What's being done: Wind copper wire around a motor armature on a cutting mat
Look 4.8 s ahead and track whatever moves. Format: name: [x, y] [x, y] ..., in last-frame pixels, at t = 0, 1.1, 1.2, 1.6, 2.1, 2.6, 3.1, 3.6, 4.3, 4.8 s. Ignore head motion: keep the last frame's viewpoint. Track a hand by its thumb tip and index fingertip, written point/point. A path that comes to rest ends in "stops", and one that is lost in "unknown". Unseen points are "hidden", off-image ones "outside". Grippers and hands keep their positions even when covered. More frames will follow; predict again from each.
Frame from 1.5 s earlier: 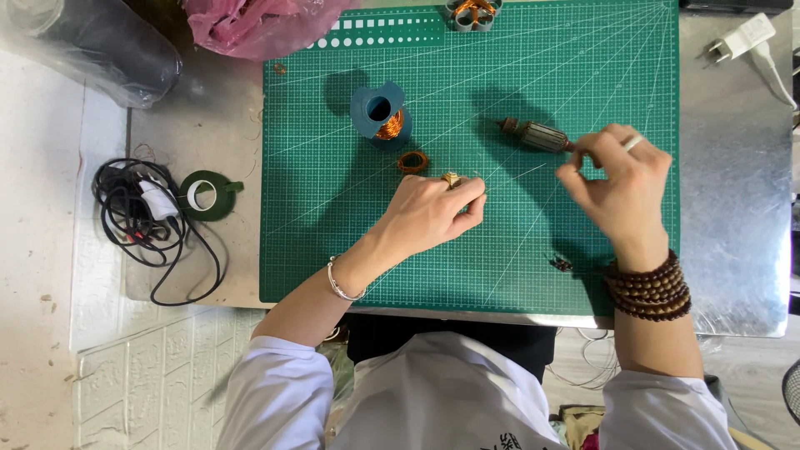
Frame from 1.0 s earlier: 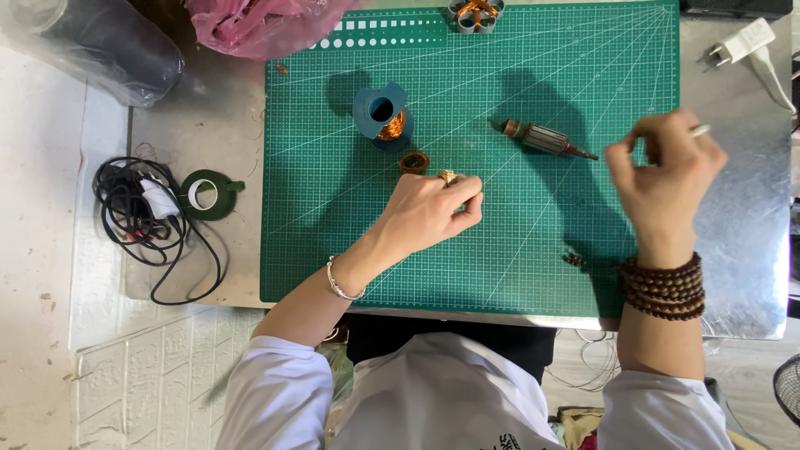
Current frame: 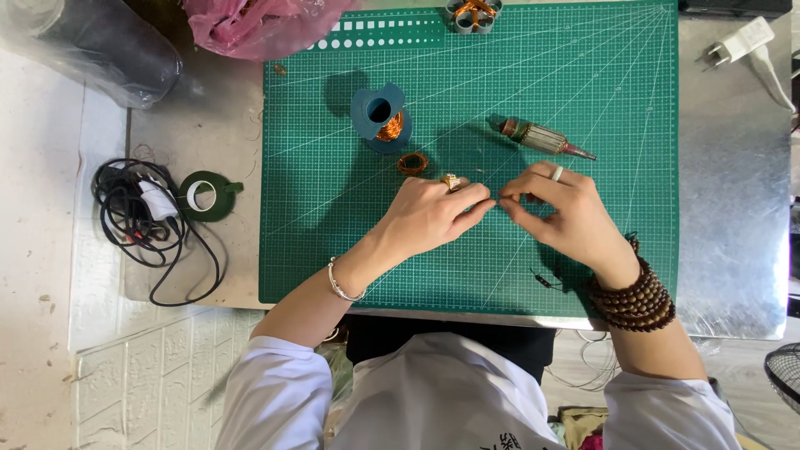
thin copper wire strand: [496, 201] [523, 177] [527, 176] [536, 171] [543, 171] [510, 187] [496, 199] [498, 207] [503, 195] [496, 201]
left hand: [486, 201]/[481, 206] [477, 187]/[464, 189] [476, 186]/[463, 190] [475, 184]/[460, 188] [475, 186]/[462, 188] [485, 195]/[475, 195] [489, 203]/[489, 201] [490, 211]/[497, 210] [484, 195]/[489, 193] [487, 202]/[492, 200]
right hand: [504, 200]/[504, 197] [568, 170]/[574, 179] [579, 166]/[583, 177] [600, 156]/[602, 168] [613, 154]/[616, 165] [561, 173]/[552, 165] [506, 204]/[500, 191] [492, 210]/[487, 203] [524, 196]/[516, 189] [501, 205]/[495, 200]

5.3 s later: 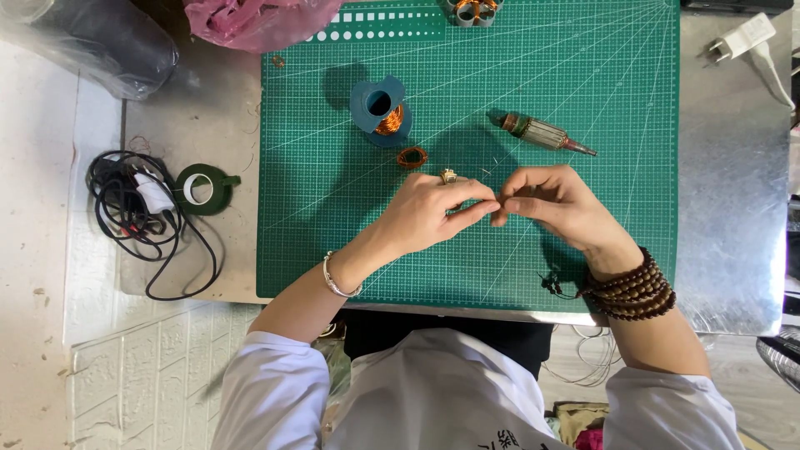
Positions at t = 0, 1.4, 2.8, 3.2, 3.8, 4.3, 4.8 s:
thin copper wire strand: [501, 205] [504, 203] [567, 158] [574, 158] [517, 178] [501, 189] [497, 191]
left hand: [492, 203]/[499, 202] [491, 197]/[494, 197] [480, 192]/[489, 185] [484, 194]/[490, 188] [483, 192]/[488, 188] stops
right hand: [498, 201]/[500, 207] [512, 206]/[516, 206] [666, 129]/[678, 128] [687, 127]/[697, 126] [629, 125]/[611, 130] [514, 175]/[515, 152] [503, 192]/[491, 167]

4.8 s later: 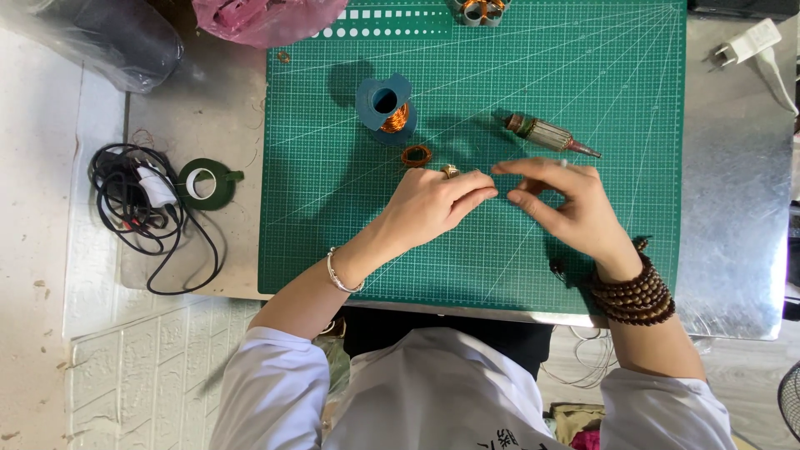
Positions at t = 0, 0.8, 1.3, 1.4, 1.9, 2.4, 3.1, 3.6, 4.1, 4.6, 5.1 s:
thin copper wire strand: [502, 191] [518, 179] [544, 160] [547, 159] [558, 152] [568, 148] [583, 144] [580, 144] [581, 143] stops
left hand: [490, 187]/[493, 191] [489, 192]/[489, 185] [487, 188]/[487, 183] [487, 188]/[487, 183] [487, 189]/[487, 182] [486, 188]/[486, 181] [483, 187]/[483, 179] [482, 183]/[484, 178] [474, 175]/[474, 170] [473, 175]/[473, 168] [472, 168]/[470, 161]
right hand: [509, 192]/[497, 166] [543, 171]/[561, 117] [599, 139]/[676, 71] [600, 138]/[637, 91] [636, 119]/[630, 126] [660, 115]/[654, 120] [697, 105]/[690, 115] [689, 104]/[687, 112] [689, 116]/[683, 122] [687, 108]/[682, 122] [699, 104]/[691, 112]

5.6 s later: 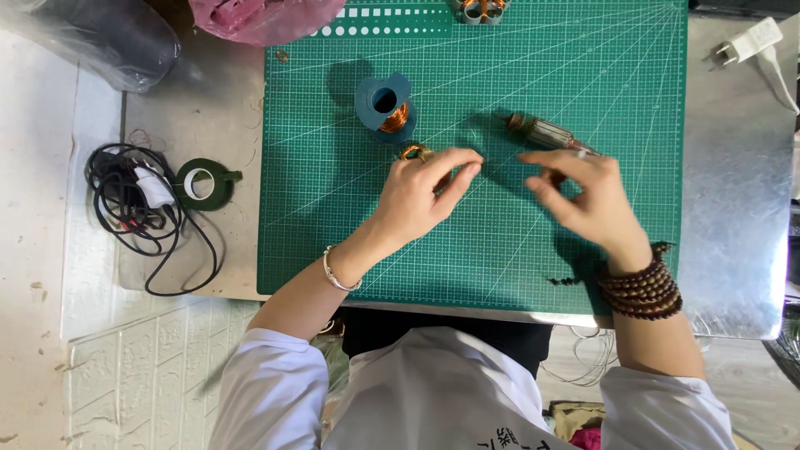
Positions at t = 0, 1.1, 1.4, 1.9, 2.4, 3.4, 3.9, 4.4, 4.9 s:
thin copper wire strand: [502, 159] [553, 162] [569, 157] [586, 151] [603, 146] [510, 196] [509, 190] stops
left hand: [475, 168]/[483, 161] [495, 196]/[502, 185] [491, 195]/[498, 182] [485, 189]/[493, 176] [482, 185]/[489, 175] [510, 223]/[519, 177] [500, 198]/[513, 181] [493, 191]/[503, 183] [492, 191]/[504, 182]
right hand: [527, 177]/[520, 158] [616, 130]/[602, 147] [661, 121]/[644, 135] [707, 112]/[686, 138] [734, 105]/[712, 128] [502, 196]/[497, 206] [507, 193]/[509, 193] [511, 191]/[515, 188] [509, 191]/[514, 184]

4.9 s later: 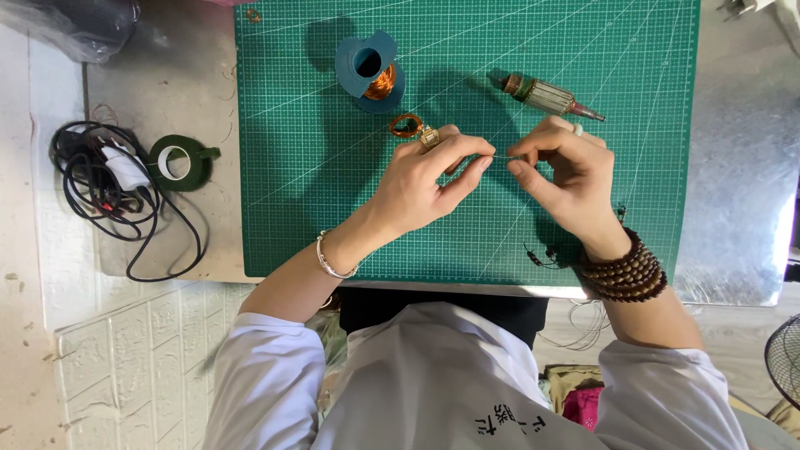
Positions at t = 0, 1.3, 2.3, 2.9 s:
thin copper wire strand: [502, 156] hidden [419, 259] hidden
left hand: [487, 160]/[501, 150] [487, 439]/[518, 395] [441, 428]/[476, 397] [462, 407]/[496, 377]
right hand: [505, 160]/[511, 152] [552, 148]/[548, 131] [548, 146]/[539, 133] [546, 145]/[535, 135]

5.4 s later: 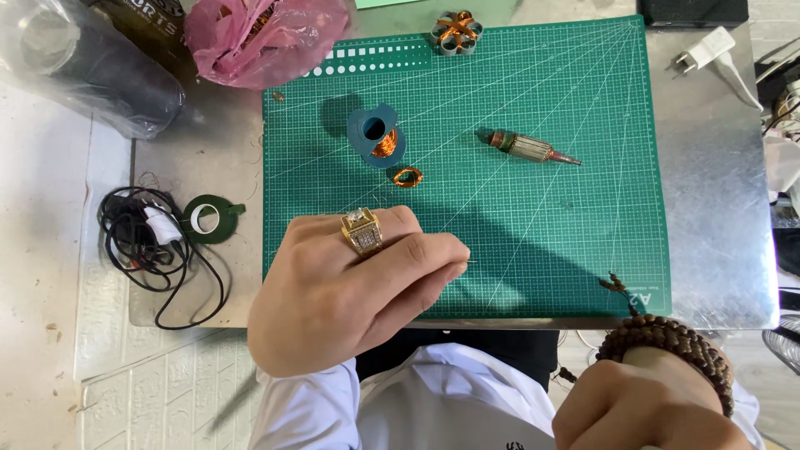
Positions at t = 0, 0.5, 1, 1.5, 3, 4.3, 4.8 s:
thin copper wire strand: [476, 261] [478, 266] [464, 267] [483, 220] [498, 187] [546, 163] [580, 146]
left hand: [460, 257]/[454, 254] [460, 262]/[452, 259] [454, 258]/[446, 259] [468, 215]/[467, 209] [463, 180]/[455, 198] [530, 192]/[520, 163] [553, 158]/[544, 166]

